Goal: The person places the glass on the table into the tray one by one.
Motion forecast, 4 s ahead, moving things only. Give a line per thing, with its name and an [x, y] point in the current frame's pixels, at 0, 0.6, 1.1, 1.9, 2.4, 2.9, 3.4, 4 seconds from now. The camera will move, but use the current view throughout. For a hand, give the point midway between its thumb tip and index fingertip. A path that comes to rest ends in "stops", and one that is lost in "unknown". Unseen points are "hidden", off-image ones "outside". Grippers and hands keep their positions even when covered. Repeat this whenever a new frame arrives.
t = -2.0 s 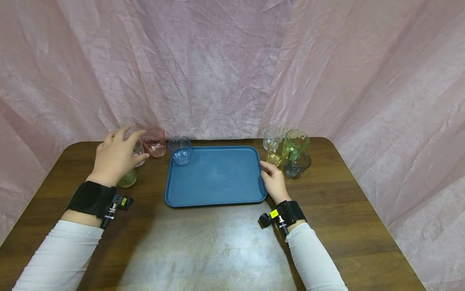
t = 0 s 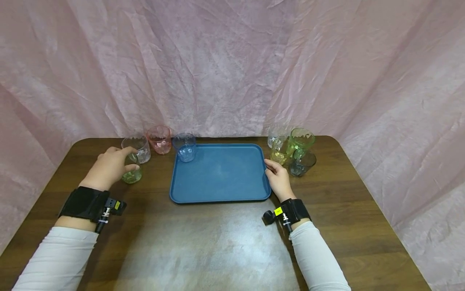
green glass: [129, 170] [129, 170] [127, 171] [139, 155] [157, 153] [169, 156] [174, 159] [181, 162]
left hand: [137, 159] [137, 159] [136, 163] [149, 155] [166, 156] [179, 159] [185, 162] [190, 167]

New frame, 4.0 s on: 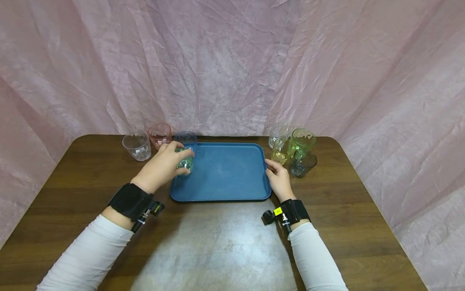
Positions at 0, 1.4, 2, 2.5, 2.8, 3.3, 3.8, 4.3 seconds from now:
left hand: [191, 165] [193, 159] [193, 159] [193, 159] [193, 159] [193, 158] [191, 157] [164, 146]

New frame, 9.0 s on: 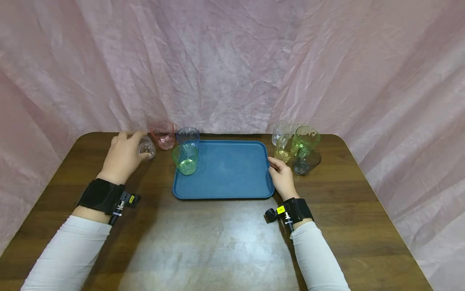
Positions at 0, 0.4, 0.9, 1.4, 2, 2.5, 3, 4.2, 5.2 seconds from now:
clear glass: [144, 146] [148, 155] [160, 164] [170, 170] [181, 178] stops
left hand: [148, 145] [154, 154] [165, 161] [176, 169] [187, 174] [188, 178] [188, 179] [190, 175] [190, 174]

